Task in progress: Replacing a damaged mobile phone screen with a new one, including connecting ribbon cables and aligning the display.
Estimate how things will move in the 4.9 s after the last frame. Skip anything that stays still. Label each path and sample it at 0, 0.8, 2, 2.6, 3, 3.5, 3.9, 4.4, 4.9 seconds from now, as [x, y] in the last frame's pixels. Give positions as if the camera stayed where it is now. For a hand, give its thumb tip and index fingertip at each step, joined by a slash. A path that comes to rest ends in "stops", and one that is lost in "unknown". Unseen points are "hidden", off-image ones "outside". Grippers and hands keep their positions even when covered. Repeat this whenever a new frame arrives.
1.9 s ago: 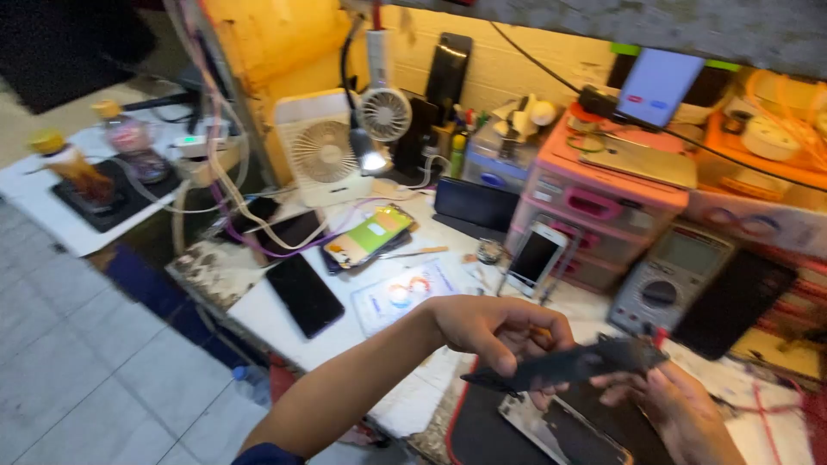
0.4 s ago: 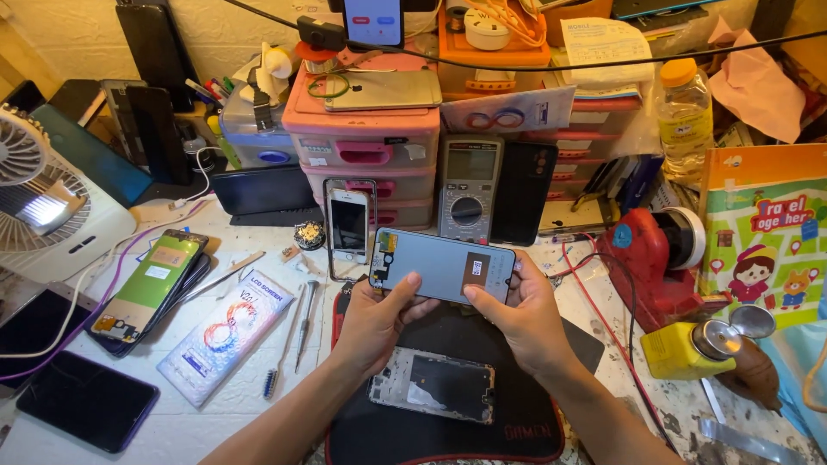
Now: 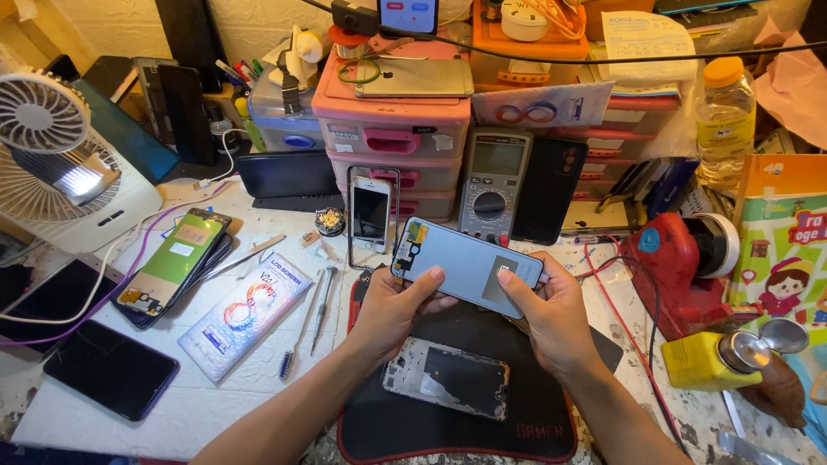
replacement LCD screen: [467, 269] [446, 318] [473, 350] [481, 333] [485, 341] [516, 320] [576, 269] [594, 266] [585, 268]
left hand: [441, 271]/[451, 256] [427, 273]/[440, 291] [465, 317]/[462, 336] [454, 312]/[439, 336] [460, 328]/[453, 346] [456, 313]/[467, 314] [434, 361]/[434, 328] [395, 412]/[413, 329] [397, 383]/[413, 315]
right hand: [502, 278]/[506, 257] [491, 302]/[486, 321] [501, 297]/[494, 312] [481, 320]/[458, 308] [487, 327]/[457, 315] [513, 301]/[490, 286] [581, 257]/[553, 231] [609, 247]/[556, 239] [592, 249]/[555, 237]

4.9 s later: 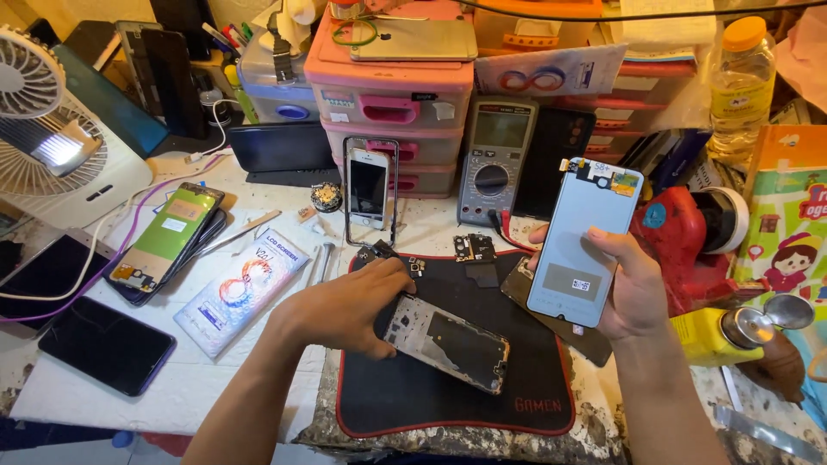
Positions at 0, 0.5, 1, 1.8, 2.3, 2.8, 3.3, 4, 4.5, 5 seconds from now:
replacement LCD screen: [585, 243] [586, 242] [592, 242] [596, 243] [560, 257] [515, 290] [510, 292] [508, 295] [477, 299] [472, 298]
stripped phone frame: [446, 342] [476, 335] [505, 335] [494, 299] [482, 295] [466, 296] [469, 307] [473, 308] [471, 307] [463, 305]
left hand: [392, 359]/[408, 290] [412, 348]/[445, 241] [445, 358]/[442, 215] [475, 339]/[462, 261] [455, 304]/[455, 239] [427, 274]/[430, 212] [438, 283]/[447, 224] [438, 288]/[449, 226] [448, 298]/[448, 235] [452, 303]/[448, 237]
right hand: [593, 223]/[556, 211] [595, 233]/[569, 207] [608, 225]/[564, 205] [663, 209]/[561, 206] [600, 233]/[528, 236] [532, 265]/[488, 256] [519, 264]/[484, 283] [513, 269]/[473, 245] [488, 293]/[476, 239] [473, 307]/[465, 245]

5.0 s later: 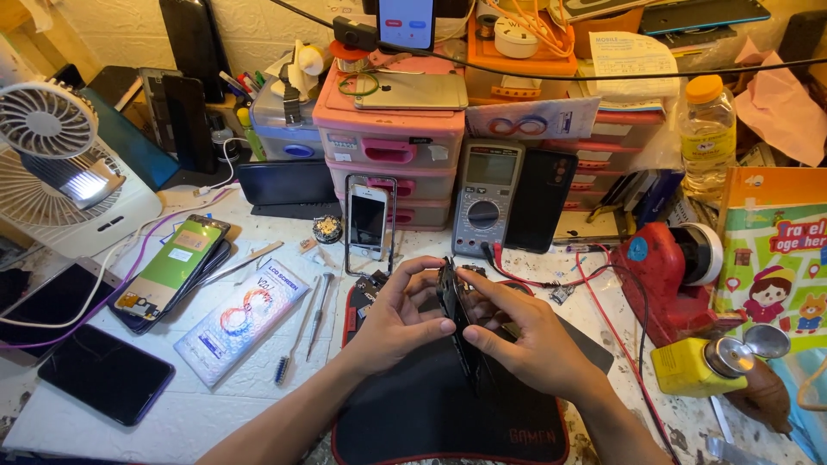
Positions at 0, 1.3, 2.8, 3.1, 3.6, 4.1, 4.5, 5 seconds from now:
replacement LCD screen: [467, 323] [468, 322] [468, 323] [466, 324] [466, 324] [465, 324] [464, 319] [458, 297]
stripped phone frame: [456, 323] [458, 321] [457, 320] [456, 321] [457, 322] [457, 321] [458, 319] [455, 299]
left hand: [447, 326]/[444, 264] [451, 327]/[446, 267] [453, 332]/[447, 264] [453, 334]/[446, 263] [454, 336]/[445, 266] [455, 337]/[446, 268] [460, 337]/[450, 266] [441, 336]/[440, 262]

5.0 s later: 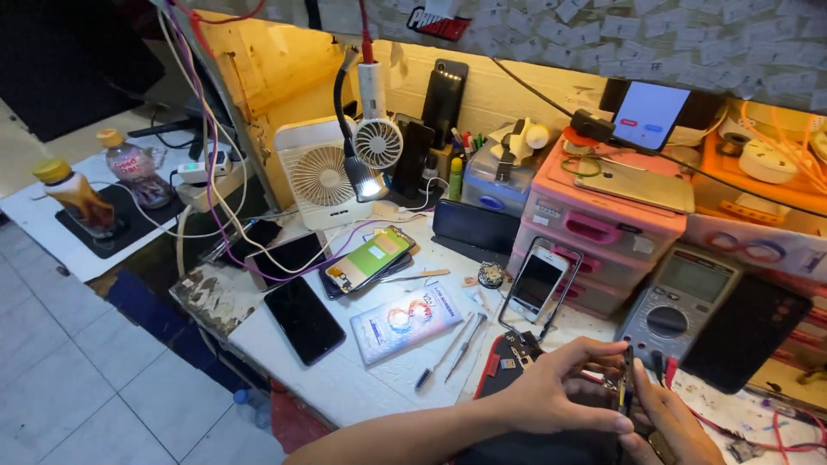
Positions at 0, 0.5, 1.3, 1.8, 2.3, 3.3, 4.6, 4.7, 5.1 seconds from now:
replacement LCD screen: [628, 394] [612, 389] [529, 315] [538, 321] [540, 325] [535, 330] [568, 360] [573, 372] [583, 397]
left hand: [617, 421]/[628, 350] [599, 363]/[615, 323] [504, 274]/[561, 277] [510, 280]/[571, 285] [514, 282]/[572, 288] [505, 287]/[560, 303] [546, 316]/[575, 294] [550, 307]/[609, 334] [592, 377]/[616, 379]
right hand: [625, 435]/[638, 364] [633, 382]/[629, 333] [557, 379]/[549, 343] [570, 381]/[554, 353] [576, 384]/[553, 361] [534, 387]/[538, 355] [601, 370]/[613, 335] [630, 368]/[645, 328] [639, 384]/[671, 339]

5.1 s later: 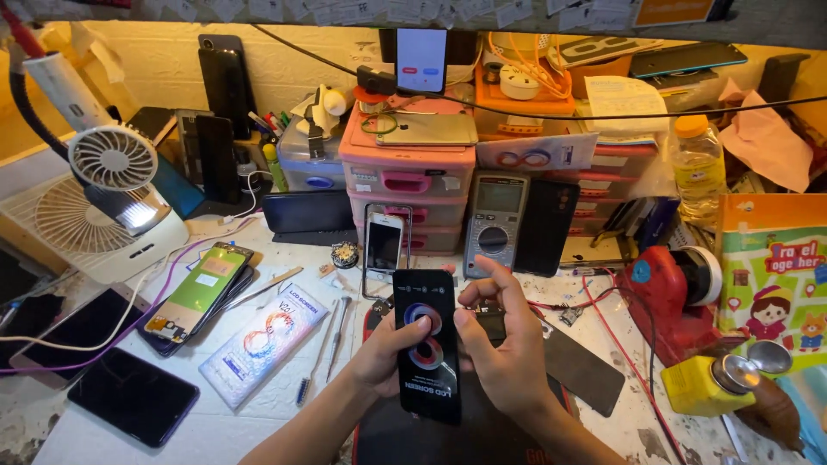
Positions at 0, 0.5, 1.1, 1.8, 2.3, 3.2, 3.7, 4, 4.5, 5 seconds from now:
replacement LCD screen: [428, 345] [436, 356] [437, 357] [436, 349] [452, 353] [460, 358] [465, 373] [466, 366] [402, 304] [406, 303]
stripped phone frame: hidden hidden hidden hidden [452, 351] [460, 353] [465, 369] [466, 363] hidden hidden
left hand: [427, 324]/[450, 314] [437, 342]/[461, 280] [437, 345]/[461, 280] [441, 346]/[448, 275] [464, 371]/[470, 293] [465, 371]/[479, 298] [464, 383]/[483, 313] [470, 379]/[485, 309] [388, 278]/[419, 262] [391, 275]/[417, 255]
right hand: [460, 313]/[473, 262] [446, 324]/[464, 358] [449, 326]/[462, 356] [468, 332]/[471, 292] [466, 357]/[460, 337] [447, 363]/[445, 335] [447, 373]/[442, 354] [447, 369]/[443, 348] [446, 341]/[439, 364] [430, 339]/[415, 350]

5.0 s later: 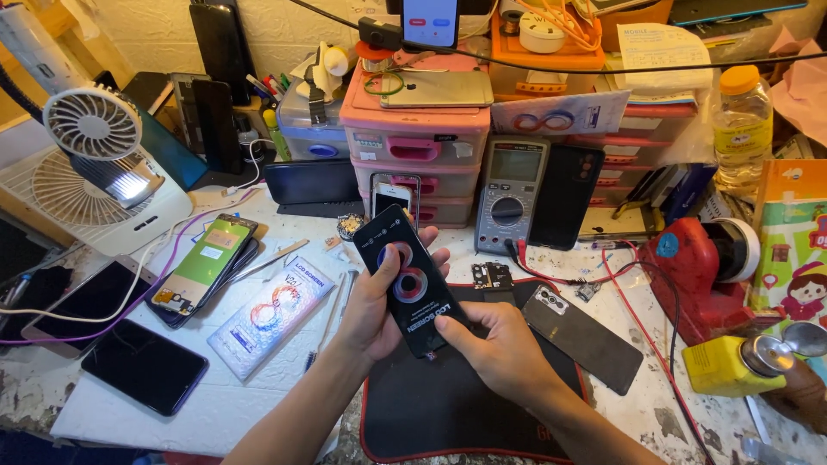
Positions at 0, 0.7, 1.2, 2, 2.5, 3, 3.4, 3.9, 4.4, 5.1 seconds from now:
replacement LCD screen: [412, 280] [435, 275] [436, 274] [433, 262] [449, 280] [442, 293] [446, 273] [446, 277] [446, 276] [455, 290]
left hand: [395, 251]/[424, 229] [436, 271]/[435, 301] [437, 271]/[430, 304] [410, 253]/[422, 250] [437, 274]/[424, 295] [434, 274]/[427, 296] [431, 267]/[448, 257] [437, 272]/[449, 263] [434, 270]/[449, 260] [440, 280]/[455, 260]
right hand: [437, 319]/[421, 329] [463, 290]/[446, 308] [465, 290]/[447, 303] [457, 287]/[451, 290] [467, 290]/[446, 298] [458, 295]/[440, 306] [450, 291]/[461, 302] [456, 297]/[473, 315] [460, 295]/[474, 312] [463, 296]/[477, 298]

